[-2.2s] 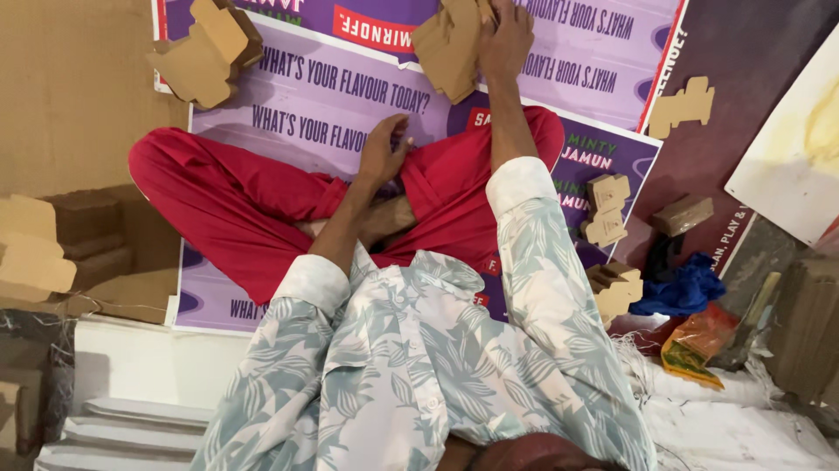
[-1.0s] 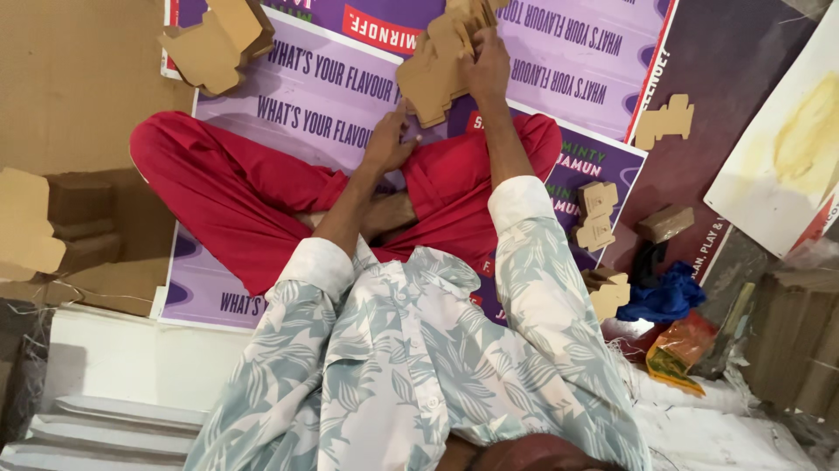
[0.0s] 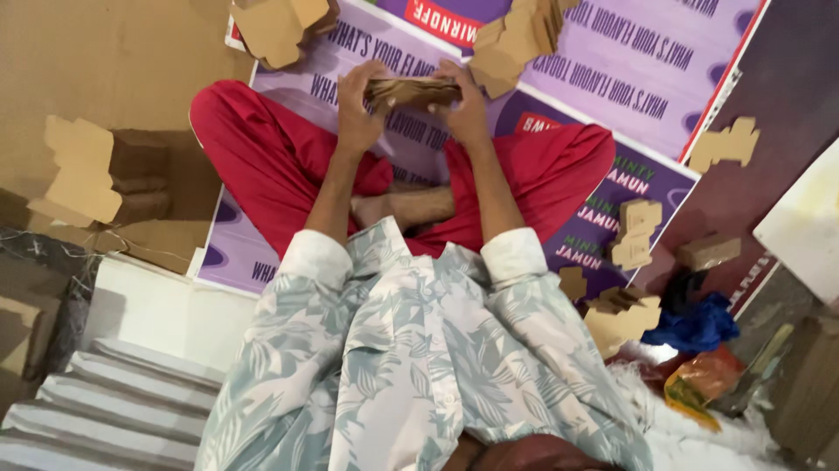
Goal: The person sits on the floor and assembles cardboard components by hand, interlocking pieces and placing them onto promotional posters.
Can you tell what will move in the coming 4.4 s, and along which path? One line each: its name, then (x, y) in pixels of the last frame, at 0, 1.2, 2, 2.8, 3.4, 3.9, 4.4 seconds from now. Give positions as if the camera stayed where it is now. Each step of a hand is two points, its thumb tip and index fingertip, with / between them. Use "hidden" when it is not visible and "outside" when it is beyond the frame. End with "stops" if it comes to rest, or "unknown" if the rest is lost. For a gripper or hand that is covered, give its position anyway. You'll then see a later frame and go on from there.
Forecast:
thin bunch of cardboard blanks: (412, 92) (404, 85) (403, 91) (405, 97) (424, 78) (412, 82) (375, 65)
left hand: (391, 96)/(382, 68) (373, 75)/(375, 80) (414, 84)/(412, 73) (401, 95)/(407, 106) (420, 71)/(413, 53) (388, 76)/(382, 60) unknown
right hand: (425, 103)/(437, 57) (428, 76)/(438, 100) (398, 126)/(411, 111) unknown

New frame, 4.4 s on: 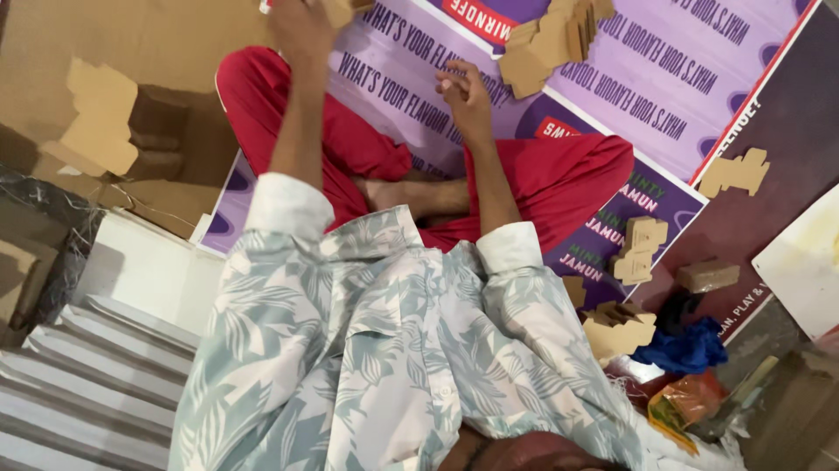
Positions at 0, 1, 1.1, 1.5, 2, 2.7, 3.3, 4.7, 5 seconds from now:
thin bunch of cardboard blanks: (405, 49) outside outside outside outside outside outside outside hidden
thin bunch of cardboard blanks: (551, 44) (556, 40) (539, 31) (457, 78) (429, 77) (431, 86) (423, 88) (392, 43) outside
stack of creased cardboard blanks: (316, 9) (316, 9) (316, 9) (316, 9) (316, 9) (316, 9) (316, 9) (316, 9) (334, 2)
right hand: (443, 73)/(445, 55) (587, 7)/outside (541, 26)/(541, 15) (465, 76)/(477, 52) (448, 82)/(448, 69) (444, 83)/(456, 88) (487, 23)/(480, 51) (411, 48)/(423, 24) outside

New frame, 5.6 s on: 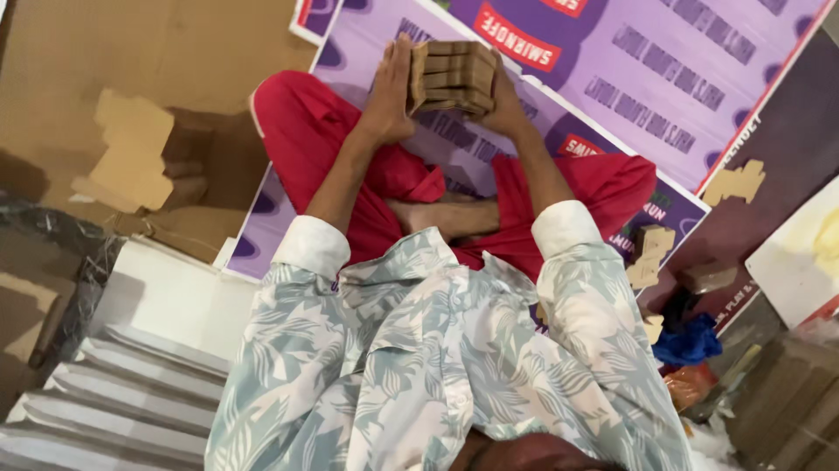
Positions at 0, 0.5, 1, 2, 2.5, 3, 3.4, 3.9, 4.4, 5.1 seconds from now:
stack of creased cardboard blanks: (452, 79) (463, 80) (471, 97) (125, 149) (121, 164) (90, 184) (77, 175) (117, 169) stops
left hand: (424, 105)/(404, 24) (408, 96)/(402, 26) (414, 99)/(415, 42) (132, 134)/(147, 147) unknown
right hand: (444, 114)/(459, 41) (433, 96)/(477, 28) (447, 112)/(473, 54) (139, 66)/(178, 60) (147, 89)/(164, 60) (125, 123)/(120, 106) (152, 125)/(145, 115) (228, 70)/(221, 57) (288, 141)/(276, 136) (295, 151)/(285, 147)

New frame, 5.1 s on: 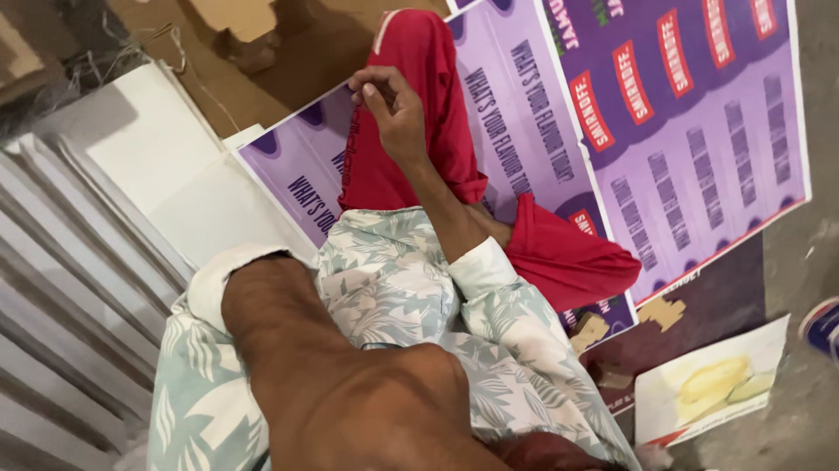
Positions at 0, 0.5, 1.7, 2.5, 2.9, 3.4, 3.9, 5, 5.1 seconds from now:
stack of flat die-cut cardboard blanks: hidden (539, 399) (539, 399) (497, 384) (503, 387) (501, 387) (507, 373) (549, 163) (525, 139)
left hand: (397, 461)/(442, 458) (458, 451)/(491, 466) (468, 446)/(458, 398) (463, 355)/(487, 350) (453, 371)/(491, 359) (459, 378)/(493, 362) (481, 372)/(500, 344) (495, 142)/(521, 91) (483, 128)/(498, 80)
right hand: (369, 86)/(362, 77) (512, 173)/(515, 163) (517, 363)/(528, 371) (462, 366)/(505, 400) (478, 374)/(499, 403) (480, 395)/(474, 386) (473, 375)/(467, 368) (517, 177)/(558, 163) (504, 151)/(537, 133)

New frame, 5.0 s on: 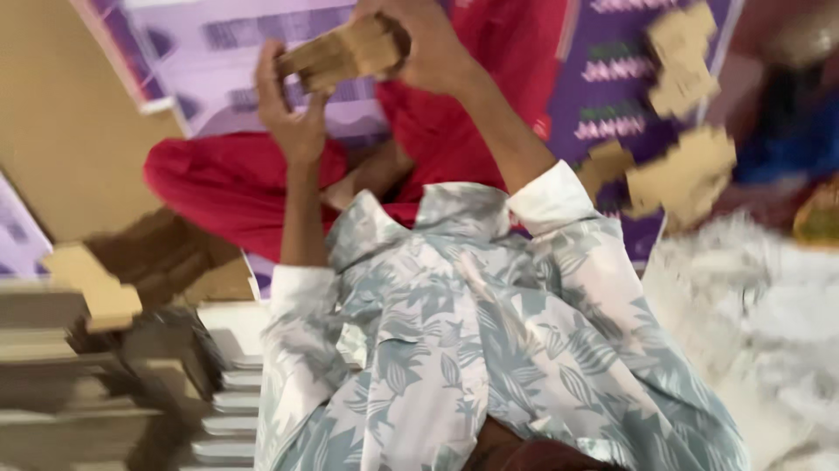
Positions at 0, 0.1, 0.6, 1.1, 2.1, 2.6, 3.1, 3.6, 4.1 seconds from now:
stack of flat die-cut cardboard blanks: (343, 54) (329, 51) (338, 38) (336, 34) (318, 75) (325, 54) (333, 44) (329, 41) (330, 52)
left hand: (331, 81)/(269, 37) (325, 75)/(269, 43) (332, 63)/(268, 34) (327, 61)/(277, 26) (333, 93)/(285, 65) (313, 91)/(258, 41) (318, 76)/(272, 34) (324, 79)/(261, 27) (332, 65)/(287, 24)
right hand: (372, 76)/(367, 18) (356, 61)/(344, 9) (374, 29)/outside (367, 32)/outside (362, 71)/(343, 31) (364, 63)/outside (374, 43)/outside (379, 55)/outside (380, 44)/(349, 6)

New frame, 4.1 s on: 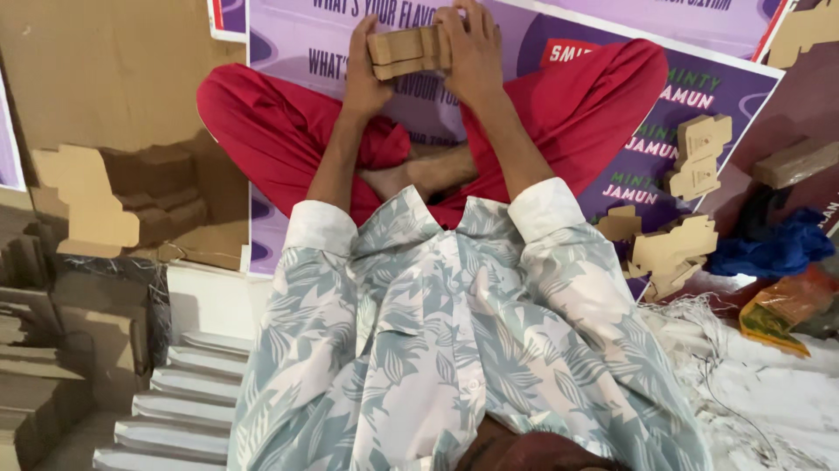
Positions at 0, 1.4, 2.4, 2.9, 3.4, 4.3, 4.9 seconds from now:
left hand: (401, 63)/(380, 12) (396, 41)/(366, 25) (372, 349)/(371, 330) unknown
right hand: (448, 62)/(440, 19) (419, 65)/(433, 34) (416, 21)/outside (416, 24)/(425, 2) (415, 24)/(423, 2) (436, 20)/outside (431, 18)/outside

